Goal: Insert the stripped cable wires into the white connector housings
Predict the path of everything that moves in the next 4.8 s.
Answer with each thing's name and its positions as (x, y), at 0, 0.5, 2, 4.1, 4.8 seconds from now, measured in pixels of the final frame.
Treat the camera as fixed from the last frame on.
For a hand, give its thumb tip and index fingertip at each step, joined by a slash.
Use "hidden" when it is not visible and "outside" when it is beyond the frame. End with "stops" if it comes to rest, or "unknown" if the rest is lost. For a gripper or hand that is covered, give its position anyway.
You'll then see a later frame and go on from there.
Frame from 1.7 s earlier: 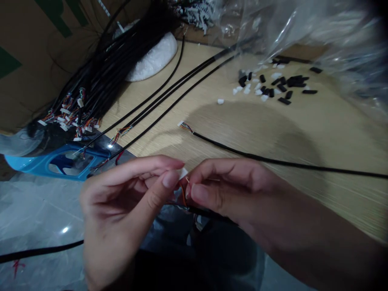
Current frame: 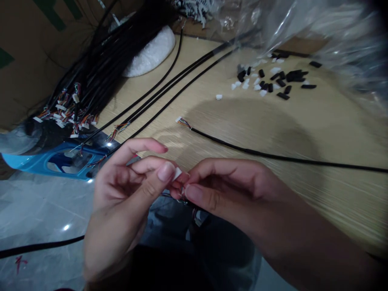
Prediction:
small white connector housing: (177, 173) (179, 172) (193, 180) hidden hidden
black cable with colored wire ends: (190, 203) (187, 206) (197, 205) (183, 163) (187, 162)
left hand: (180, 159)/(170, 148) (184, 155)/(162, 153) (192, 165)/(163, 157) unknown
right hand: (176, 182)/(179, 193) (175, 189)/(175, 200) (199, 184)/(193, 201) (173, 159)/(184, 161) (188, 159)/(186, 167)

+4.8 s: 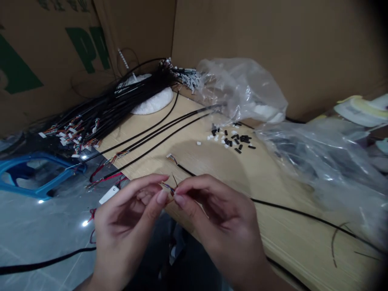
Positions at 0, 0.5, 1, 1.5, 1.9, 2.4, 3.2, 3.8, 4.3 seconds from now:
black cable with colored wire ends: (175, 194) (180, 202) (175, 202) (177, 203) (174, 203) (174, 195) hidden hidden hidden
left hand: (169, 187)/(169, 174) (172, 198)/(176, 191) (166, 198)/(172, 195) (163, 210)/(181, 202) (165, 205)/(171, 196) (174, 200)/(174, 193) unknown
right hand: (175, 192)/(175, 197) (169, 210)/(179, 202) (164, 210)/(177, 203) (165, 207)/(178, 202) (164, 207)/(177, 203) (164, 199)/(177, 197) unknown

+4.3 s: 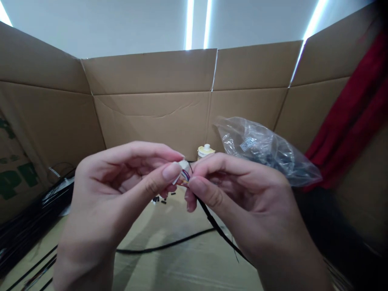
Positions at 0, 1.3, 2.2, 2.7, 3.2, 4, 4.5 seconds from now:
black cable with colored wire ends: (207, 214) (202, 203) (202, 207) (205, 202) (199, 190) (206, 202) (159, 193)
left hand: (188, 165)/(187, 159) (183, 161)/(180, 159) (187, 162)/(177, 154) (184, 162)/(181, 159) (191, 157)/(186, 157) (179, 157)/(168, 157) (162, 198)/(156, 208)
right hand: (181, 176)/(190, 189) (186, 173)/(186, 192) (181, 178)/(184, 189) (187, 170)/(188, 190) (189, 162)/(187, 175) (189, 165)/(184, 183) (153, 183)/(149, 183)

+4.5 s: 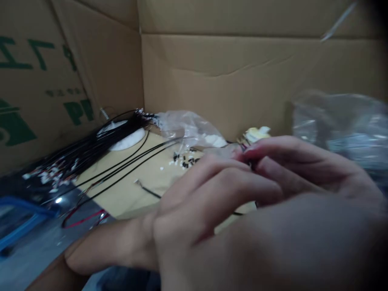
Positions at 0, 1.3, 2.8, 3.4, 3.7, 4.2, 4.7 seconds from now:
black cable with colored wire ends: (255, 174) (141, 201) (143, 200) (145, 203) (143, 203) stops
left hand: (247, 180)/(265, 197) (142, 200)/(140, 197) (142, 201)/(143, 193) (141, 203)/(141, 197) (139, 205)/(138, 196) (136, 207)/(136, 196) (139, 194)/(135, 184)
right hand: (238, 155)/(238, 154) (139, 196)/(143, 191) (140, 196)/(139, 197) (140, 195)/(141, 195) (141, 196)/(137, 198) (131, 203)/(133, 199) (136, 199)/(135, 200)

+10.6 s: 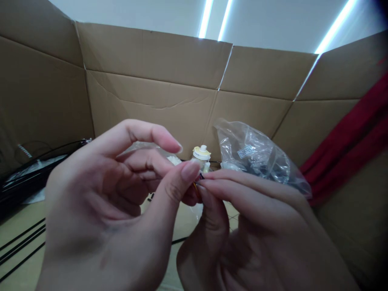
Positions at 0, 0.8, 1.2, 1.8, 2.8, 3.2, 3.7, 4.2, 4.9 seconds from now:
small white connector housing: hidden (183, 178) (181, 181) (181, 179) (185, 177) hidden (54, 289) outside (63, 278)
black cable with colored wire ends: hidden hidden hidden (185, 186) hidden hidden outside (64, 276) (76, 273)
left hand: (201, 157)/(185, 149) (190, 164)/(165, 137) (191, 166)/(166, 136) (191, 160)/(161, 143) (192, 158)/(155, 137) unknown

